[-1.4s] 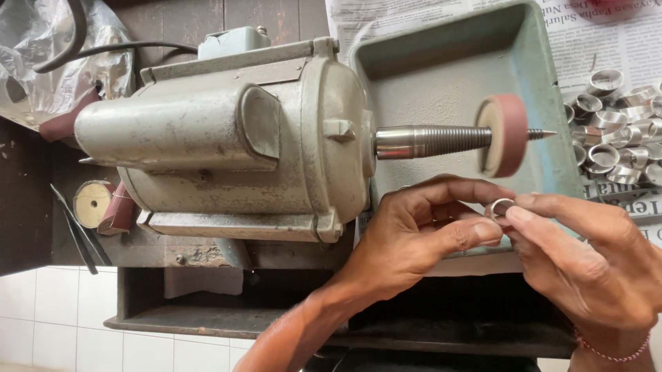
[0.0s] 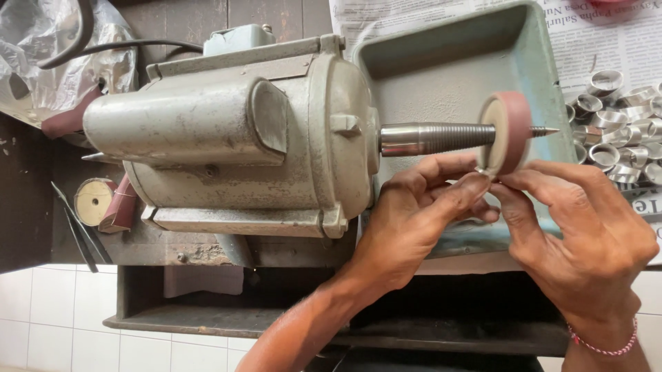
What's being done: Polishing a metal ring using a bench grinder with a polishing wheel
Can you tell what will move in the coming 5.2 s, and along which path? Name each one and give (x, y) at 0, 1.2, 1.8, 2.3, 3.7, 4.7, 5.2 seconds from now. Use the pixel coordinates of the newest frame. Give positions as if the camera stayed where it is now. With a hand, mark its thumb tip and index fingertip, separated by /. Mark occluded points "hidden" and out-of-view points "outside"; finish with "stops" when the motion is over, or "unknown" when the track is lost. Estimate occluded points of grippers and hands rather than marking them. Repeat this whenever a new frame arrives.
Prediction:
left hand: (480, 182)/(490, 161) (482, 181)/(494, 172) (489, 190)/(497, 174) (486, 185)/(500, 169) (485, 186)/(500, 172) stops

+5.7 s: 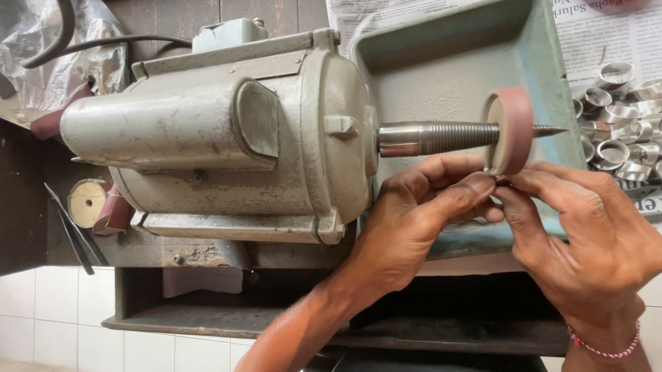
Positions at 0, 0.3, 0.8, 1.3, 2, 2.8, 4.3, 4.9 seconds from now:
silver metal ring: (498, 179) (491, 174) (495, 183) (491, 176) (486, 175) (517, 212) (492, 184) (495, 182)
left hand: (484, 182)/(499, 167) (484, 179)/(497, 169) (486, 189)/(499, 172) (480, 180)/(497, 166) (476, 172)/(496, 169) (499, 223)/(523, 199) (478, 192)/(488, 175) (479, 187)/(489, 172)
right hand: (505, 175)/(523, 175) (504, 175)/(522, 173) (508, 185)/(528, 181) (501, 177)/(522, 176) (493, 177)/(517, 170) (536, 214)/(539, 222) (509, 185)/(509, 183) (507, 178)/(508, 178)

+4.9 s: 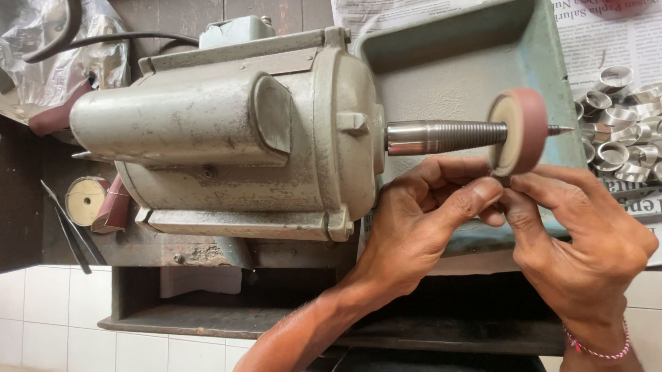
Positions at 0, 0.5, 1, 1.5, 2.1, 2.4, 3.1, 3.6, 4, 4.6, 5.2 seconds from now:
silver metal ring: (502, 181) (502, 181) (501, 181) (502, 184) (502, 190) (501, 186) (494, 186) (503, 211) (502, 204) (496, 202) (502, 185)
left hand: (488, 185)/(497, 172) (488, 184)/(496, 172) (488, 182)/(496, 173) (489, 190)/(496, 179) (492, 200)/(494, 182) (491, 196)/(497, 179) (494, 201)/(495, 175) (513, 237)/(503, 193) (505, 227)/(496, 192) (486, 196)/(504, 183) (488, 197)/(498, 172)
right hand: (513, 178)/(514, 178) (511, 175)/(515, 177) (513, 175)/(513, 174) (524, 182)/(516, 185) (517, 184)/(514, 190) (521, 183)/(512, 187) (508, 190)/(501, 186) (513, 215)/(509, 216) (522, 199)/(513, 212) (512, 213)/(518, 217) (529, 184)/(522, 189)

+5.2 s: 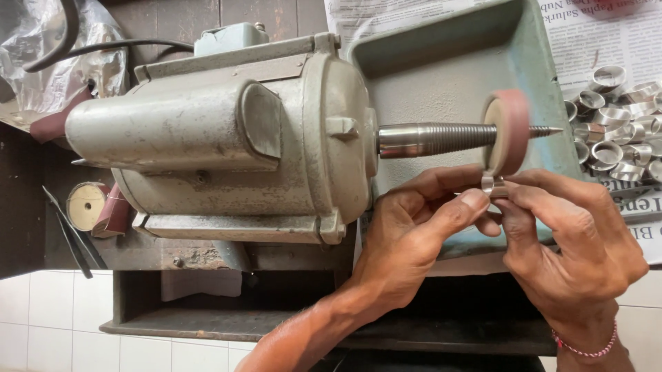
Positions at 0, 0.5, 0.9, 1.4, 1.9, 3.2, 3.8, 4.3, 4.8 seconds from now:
silver metal ring: (492, 186) (490, 184) (493, 184) (490, 182) (485, 182) (496, 196) (496, 204) (494, 202) (492, 200)
left hand: (479, 198)/(488, 173) (475, 190)/(486, 172) (475, 191)/(486, 178) (475, 187)/(486, 189) (474, 188)/(481, 168) (478, 208)/(495, 183) (477, 209)/(496, 193) (477, 208)/(499, 190) (478, 213)/(485, 181)
right hand: (519, 185)/(512, 190) (514, 181)/(508, 186) (509, 182)/(508, 185) (507, 180)/(507, 184) (502, 179)/(504, 183) (513, 206)/(509, 200) (505, 232)/(504, 214) (496, 228)/(515, 209) (501, 208)/(519, 197)

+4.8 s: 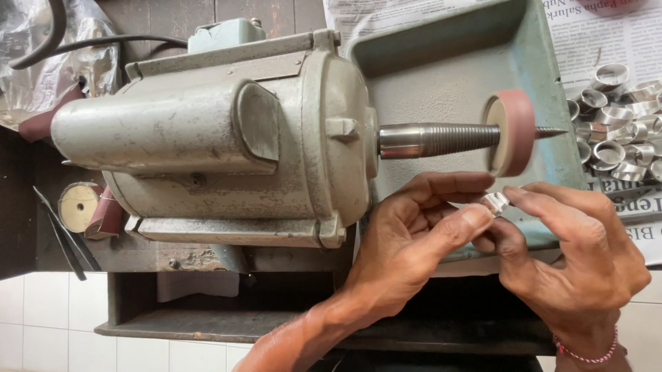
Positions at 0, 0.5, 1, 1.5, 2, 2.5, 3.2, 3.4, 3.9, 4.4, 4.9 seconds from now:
silver metal ring: (494, 203) (487, 199) (489, 183) (484, 177) (484, 179) (483, 180) (496, 188) (505, 203) (501, 221) (494, 224) (491, 207)
left hand: (481, 216)/(487, 182) (473, 189)/(490, 184) (476, 177)/(486, 183) (475, 172)/(486, 181) (476, 173)/(488, 184) (472, 172)/(488, 180) (477, 192)/(491, 185) (495, 216)/(510, 189) (495, 241)/(504, 200) (494, 245)/(490, 207) (489, 228)/(482, 196)
right hand: (503, 211)/(522, 199) (493, 206)/(507, 203) (495, 186)/(503, 185) (491, 179)/(502, 179) (496, 181)/(502, 181) (499, 181)/(500, 185) (503, 191)/(510, 192) (520, 212)/(517, 206) (508, 229)/(509, 230) (512, 231)/(509, 223) (508, 213)/(508, 215)

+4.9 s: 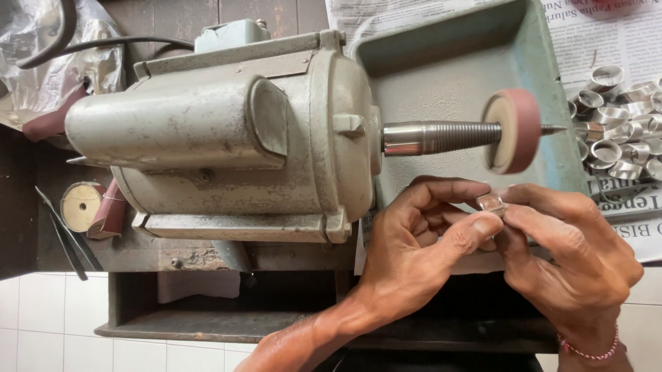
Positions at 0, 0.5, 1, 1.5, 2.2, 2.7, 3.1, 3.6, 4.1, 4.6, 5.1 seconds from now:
silver metal ring: (491, 204) (480, 184) (481, 179) (480, 178) (476, 171) (483, 189) (484, 184) (482, 180) (480, 176) (482, 185) (483, 185)
left hand: (490, 223)/(483, 193) (477, 199)/(473, 178) (477, 194)/(475, 172) (479, 190)/(475, 174) (477, 181)/(476, 170) (482, 204)/(475, 184) (483, 201)/(475, 173) (480, 196)/(476, 174) (481, 189)/(471, 173) (483, 202)/(474, 174) (479, 199)/(468, 171)
right hand: (508, 209)/(508, 211) (501, 188)/(493, 191) (504, 187)/(495, 186) (505, 182)/(492, 184) (499, 178)/(494, 178) (489, 189)/(490, 198) (494, 186)/(492, 187) (497, 183)/(490, 182) (502, 185)/(493, 181) (498, 184)/(493, 181) (492, 186)/(494, 183)

